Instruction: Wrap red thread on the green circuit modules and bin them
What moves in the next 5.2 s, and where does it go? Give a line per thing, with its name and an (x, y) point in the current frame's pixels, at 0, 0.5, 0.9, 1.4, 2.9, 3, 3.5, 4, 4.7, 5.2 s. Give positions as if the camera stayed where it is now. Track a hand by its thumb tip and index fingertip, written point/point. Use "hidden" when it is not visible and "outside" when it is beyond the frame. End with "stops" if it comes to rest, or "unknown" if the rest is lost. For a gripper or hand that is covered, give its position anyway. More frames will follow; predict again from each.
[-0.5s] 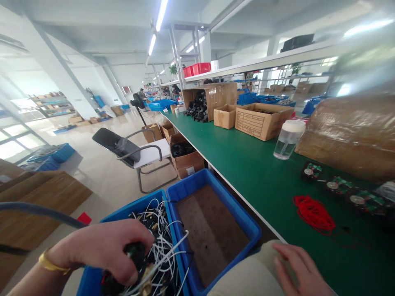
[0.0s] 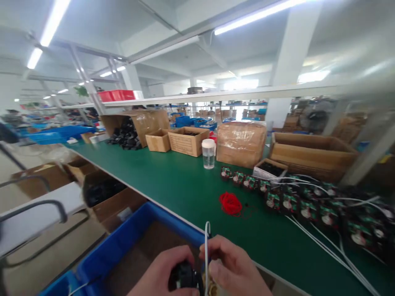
black circuit module with white cable: (186, 280) (259, 239) (273, 229) (269, 230) (273, 229) stops
red thread loop: hidden hidden hidden hidden hidden hidden hidden (276, 211) (284, 227) (278, 238)
left hand: outside/(192, 274) (254, 219)/(252, 232) (273, 231)/(266, 227) (268, 245)/(267, 215) (250, 201)/(254, 204) (251, 201)/(255, 204) (253, 195)/(253, 200) (266, 198)/(267, 205) (281, 222)/(283, 227) (270, 236)/(274, 241)
right hand: (214, 266)/(204, 259) (299, 228)/(297, 234) (301, 237)/(291, 223) (299, 234)/(292, 212) (304, 243)/(301, 229) (304, 243)/(300, 230) (306, 245)/(300, 230) (294, 220)/(288, 216) (286, 233)/(289, 238) (288, 242)/(287, 243)

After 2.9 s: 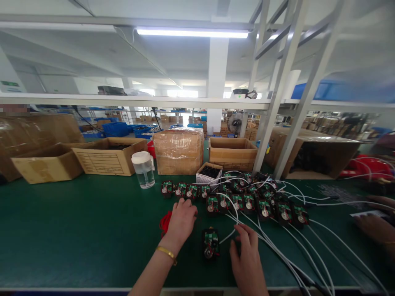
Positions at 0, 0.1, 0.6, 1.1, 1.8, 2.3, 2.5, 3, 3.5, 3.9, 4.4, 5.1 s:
red thread loop: hidden hidden hidden (210, 224) (214, 244) (214, 254) (213, 253) (214, 252) (212, 247) (212, 244) (210, 240) (210, 235)
left hand: (192, 217)/(196, 218) (193, 215)/(197, 218) (192, 210)/(193, 215) (199, 214)/(201, 221) (211, 240)/(213, 244) (207, 256)/(210, 260) (207, 252)/(210, 256) (210, 253)/(213, 256) (205, 248)/(209, 248) (204, 244)/(207, 246) (204, 237)/(204, 241) (203, 234)/(204, 236)
right hand: (236, 240)/(233, 227) (236, 240)/(233, 228) (237, 241)/(233, 229) (223, 228)/(219, 226) (217, 248)/(219, 254) (222, 252)/(221, 255) (223, 251)/(221, 254) (221, 250)/(220, 252) (220, 244)/(219, 246) (221, 241)/(219, 243) (218, 237)/(217, 240) (219, 232)/(216, 239)

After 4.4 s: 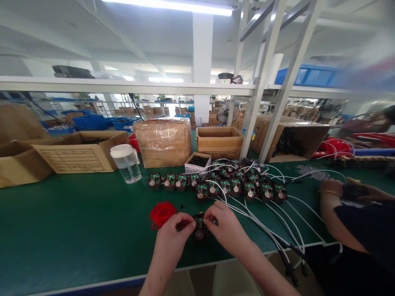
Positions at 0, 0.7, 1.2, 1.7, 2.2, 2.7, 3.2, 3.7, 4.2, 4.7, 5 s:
red thread loop: (200, 224) (200, 219) (200, 219) (199, 218) (200, 216) (201, 216) (204, 213) (205, 214) (201, 229) stops
left hand: (194, 222)/(194, 225) (193, 219)/(194, 221) (194, 219)/(193, 222) (195, 218)/(192, 219) (194, 216)/(193, 219) (197, 217)/(197, 217) (198, 215)/(201, 216) (200, 214)/(200, 217) (190, 225)/(190, 225) (188, 227)/(191, 235) (189, 224)/(191, 231)
right hand: (208, 220)/(206, 223) (208, 216)/(206, 222) (209, 218)/(206, 217) (208, 217)/(205, 217) (207, 216)/(205, 218) (207, 215)/(205, 218) (209, 211)/(207, 214) (209, 214)/(207, 214) (212, 226)/(212, 226) (213, 223)/(211, 226) (212, 222)/(209, 225)

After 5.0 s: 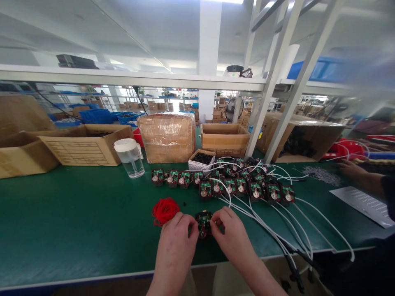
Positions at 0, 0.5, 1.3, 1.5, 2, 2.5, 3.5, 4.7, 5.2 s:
red thread loop: (204, 228) (205, 220) (208, 215) (208, 215) (207, 213) (205, 214) stops
left hand: (192, 223)/(195, 230) (197, 218)/(201, 216) (200, 213)/(204, 217) (199, 213)/(204, 218) (200, 214)/(204, 218) (199, 214)/(203, 218) (195, 214)/(197, 214) stops
right hand: (216, 222)/(213, 225) (214, 220)/(212, 224) (216, 218)/(213, 222) (216, 218)/(214, 221) (212, 215)/(211, 213) (211, 213)/(210, 217) stops

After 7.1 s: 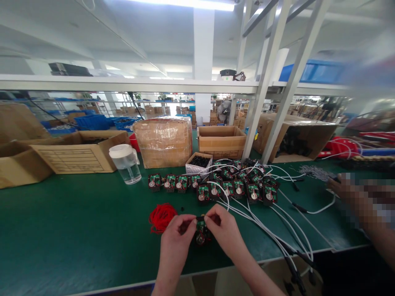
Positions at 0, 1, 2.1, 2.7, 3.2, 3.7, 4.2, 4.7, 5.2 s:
red thread loop: (200, 220) (200, 221) (198, 222) (199, 220) (200, 219) (203, 223) (203, 220) (200, 230) (198, 244)
left hand: (195, 221)/(195, 220) (195, 222)/(194, 220) (194, 221)/(194, 219) (196, 221)/(196, 220) (196, 219)/(196, 220) (194, 224)/(197, 220) (192, 219)/(198, 225) (193, 238)/(193, 236) (192, 247)/(191, 254)
right hand: (208, 218)/(207, 221) (208, 217)/(207, 221) (206, 222)/(203, 219) (204, 220)/(203, 219) (204, 220)/(202, 220) (213, 219)/(210, 218) (212, 223)/(206, 220) (208, 219)/(203, 222) (209, 242)/(203, 250)

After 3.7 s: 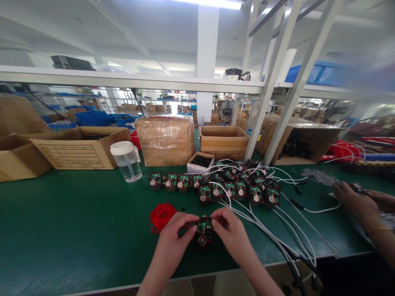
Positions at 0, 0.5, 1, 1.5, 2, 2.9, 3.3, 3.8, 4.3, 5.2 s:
red thread loop: (205, 224) (205, 221) (202, 231) (200, 246) (202, 284) outside (206, 263) (205, 250) (203, 238) (204, 227)
left hand: (196, 225)/(199, 221) (194, 220)/(199, 226) (195, 239)/(195, 238) (194, 248)/(192, 256) (184, 265)/(210, 255) (187, 264)/(215, 253) (193, 262)/(204, 251) (198, 255)/(202, 256) (193, 237)/(197, 244) (194, 220)/(199, 227)
right hand: (215, 221)/(212, 220) (214, 224)/(208, 221) (210, 221)/(205, 224) (212, 244)/(205, 253) outside (216, 283)/(211, 289) (218, 265)/(213, 270) (217, 247)/(212, 252) (215, 236)/(211, 241) (216, 226)/(211, 229)

